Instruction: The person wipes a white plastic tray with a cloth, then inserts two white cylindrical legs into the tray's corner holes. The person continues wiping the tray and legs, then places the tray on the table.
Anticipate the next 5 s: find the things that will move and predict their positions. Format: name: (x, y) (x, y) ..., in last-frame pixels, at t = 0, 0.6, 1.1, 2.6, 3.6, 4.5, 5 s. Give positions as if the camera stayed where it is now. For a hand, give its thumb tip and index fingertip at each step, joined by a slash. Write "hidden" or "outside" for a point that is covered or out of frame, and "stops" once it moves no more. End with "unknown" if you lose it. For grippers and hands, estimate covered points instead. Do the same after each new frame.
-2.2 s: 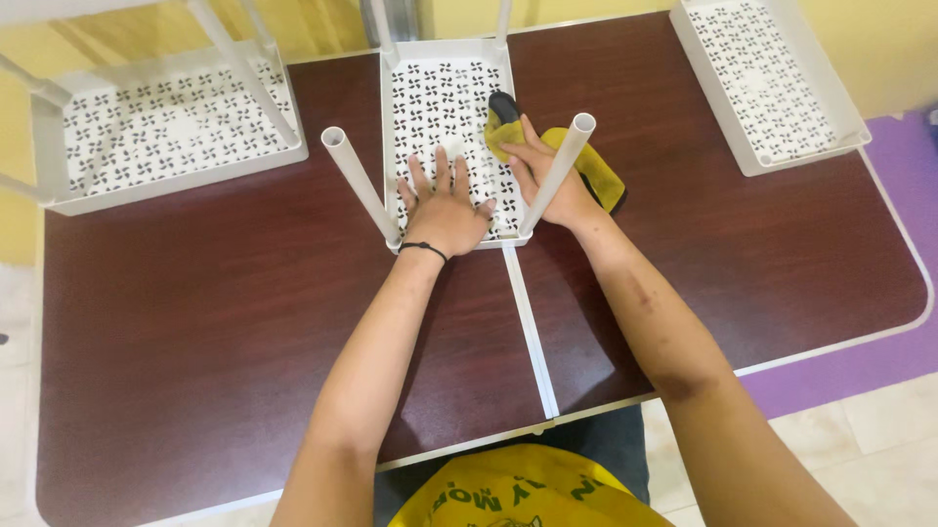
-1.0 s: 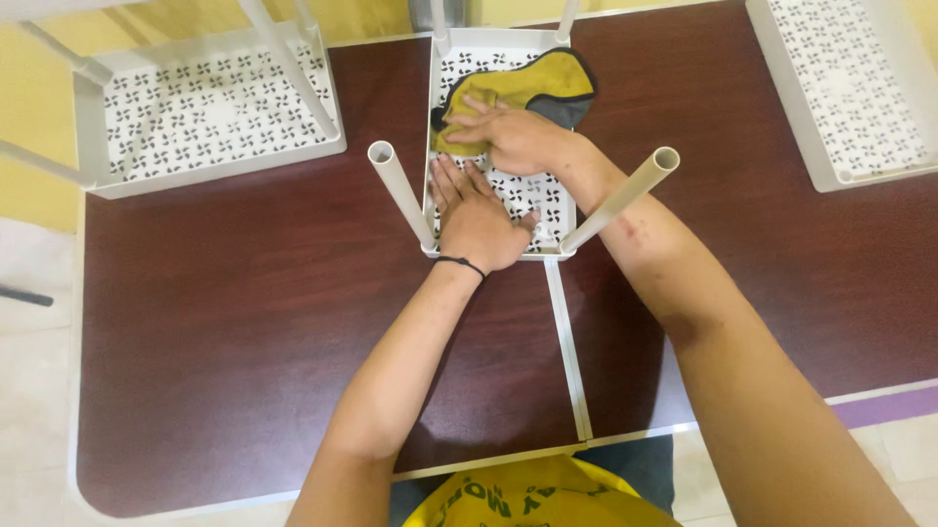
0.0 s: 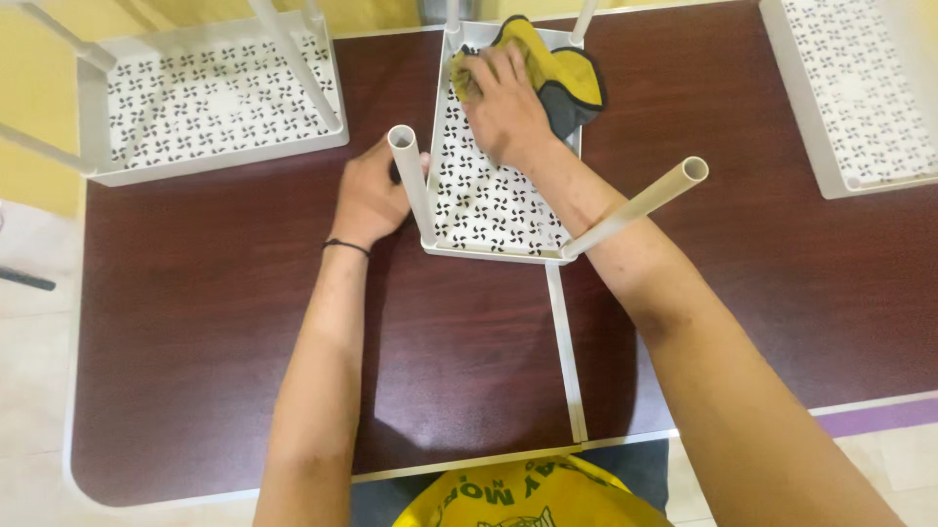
white tray with four legs: (501, 173) (503, 160) (496, 140) (498, 135) (506, 164) (507, 154) (503, 164)
yellow and grey cloth: (542, 76) (550, 87) (542, 139) (546, 149) (556, 117) (568, 121) (560, 112)
left hand: (424, 163)/(408, 155) (438, 173)/(430, 139) (434, 167)/(432, 142) (440, 171)/(437, 141) (442, 174)/(439, 143) (442, 168)/(442, 141) (434, 178)/(433, 148)
right hand: (468, 99)/(472, 81) (463, 94)/(468, 55) (482, 193)/(449, 180) (497, 198)/(462, 209) (491, 132)/(471, 99) (523, 141)/(500, 104) (487, 102)/(507, 61)

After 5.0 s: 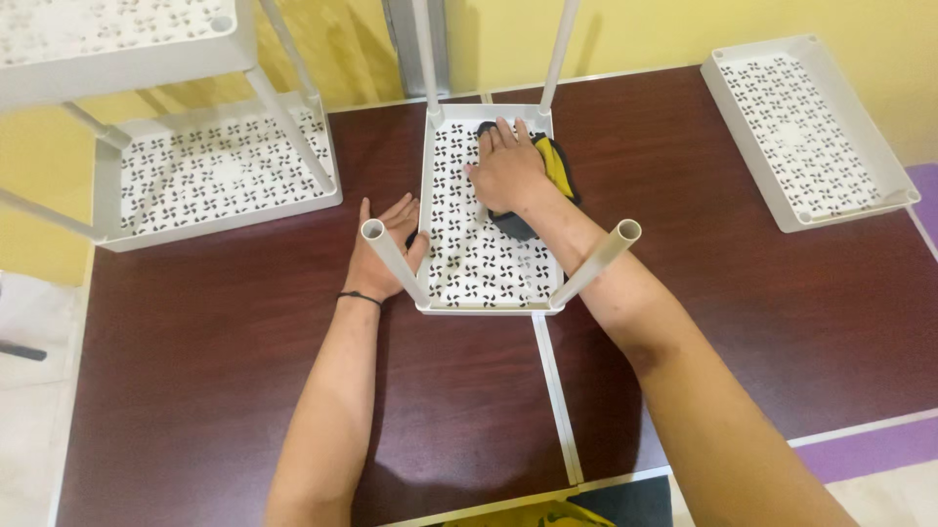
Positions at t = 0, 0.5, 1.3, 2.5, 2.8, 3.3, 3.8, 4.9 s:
yellow and grey cloth: (536, 173) (529, 169) (530, 175) (533, 205) (528, 191) (524, 220) (502, 209) (541, 226)
left hand: (424, 235)/(423, 208) (437, 239)/(430, 215) (439, 239)/(419, 231) (435, 238)/(420, 231) (432, 237)/(420, 228) (430, 232)/(422, 222) (423, 230)/(412, 189) (425, 223)/(414, 192)
right hand: (470, 167)/(486, 132) (472, 165)/(477, 125) (464, 163)/(478, 154) (492, 192)/(500, 183) (503, 161)/(512, 159) (492, 182)/(479, 150) (461, 188)/(428, 157) (534, 259)/(517, 270)

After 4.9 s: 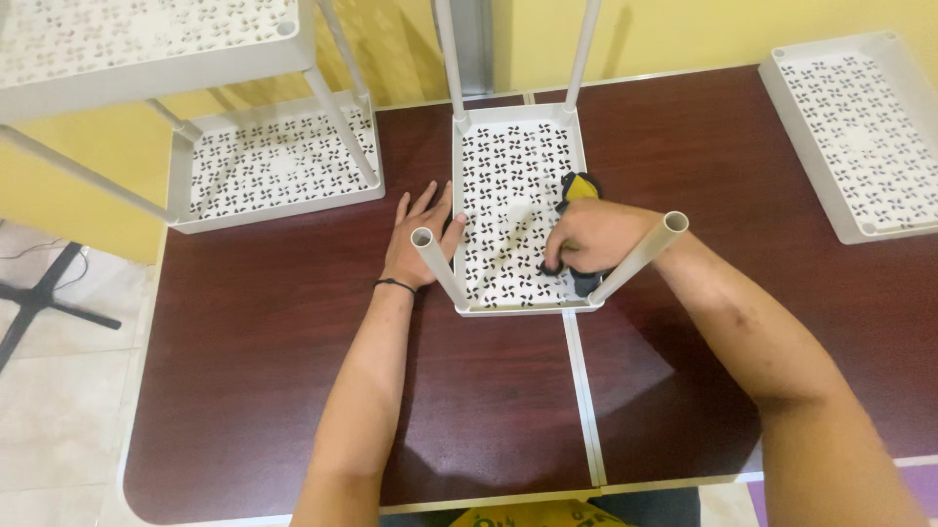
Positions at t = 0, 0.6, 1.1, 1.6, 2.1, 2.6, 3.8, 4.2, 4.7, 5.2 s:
white tray with four legs: (519, 211) (544, 210) (566, 162) (523, 140) (529, 148) stops
yellow and grey cloth: (579, 222) (741, 224) (741, 224) (741, 224) (741, 224) (741, 224) (741, 224) (741, 224) (715, 231) (499, 300)
white tray without legs: (862, 138) (862, 138) (862, 138) (862, 138) (862, 138) (909, 145) (813, 271) (599, 295) (538, 315) (574, 288)
left hand: (462, 216)/(453, 185) (460, 301)/(482, 221) (410, 186)/(409, 197) (448, 201)/(422, 166) (530, 228)/(510, 235) (767, 216)/(773, 180) (702, 376)/(687, 371) (576, 383)/(555, 366) (461, 256)/(469, 238) (470, 251)/(470, 226)
right hand: (570, 256)/(552, 266) (622, 215)/(573, 206) (589, 224)/(610, 215) (544, 208)/(526, 179) (654, 160)/(657, 164) (931, 207)/outside unknown

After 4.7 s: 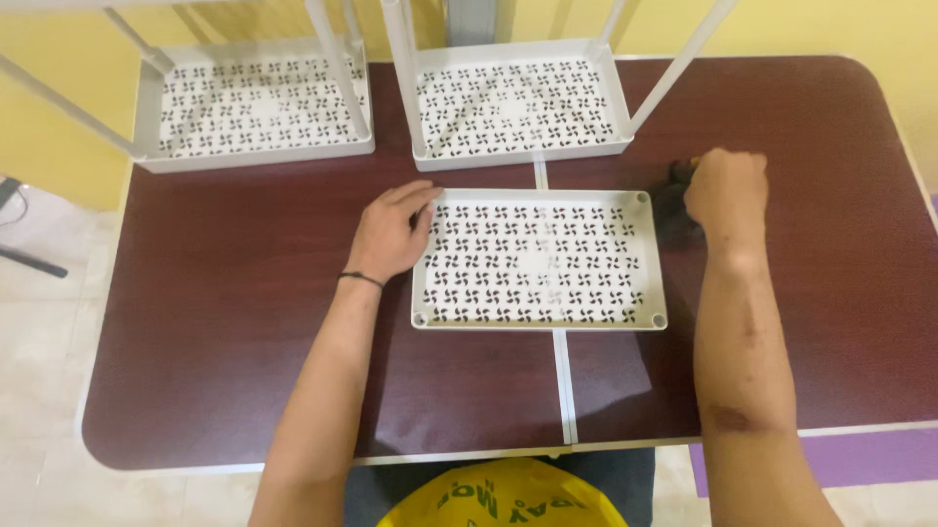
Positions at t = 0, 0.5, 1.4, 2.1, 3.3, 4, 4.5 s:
yellow and grey cloth: (677, 199) (475, 259) (525, 216) (503, 223) (557, 227) (628, 220) (627, 228)
white tray without legs: (536, 261) (571, 240) (573, 244) (578, 245) (605, 250) (708, 246) (730, 244)
left hand: (434, 215)/(442, 197) (441, 211)/(442, 185) (448, 214)/(446, 191) (453, 209)/(447, 195) (472, 207)/(468, 193) (559, 198)/(550, 195) (562, 198)/(554, 188)
right hand: (688, 182)/(687, 171) (471, 229)/(459, 200) (465, 216)/(462, 190) (483, 209)/(490, 202) (544, 208)/(539, 198) (598, 220)/(602, 189) (599, 217)/(599, 200)

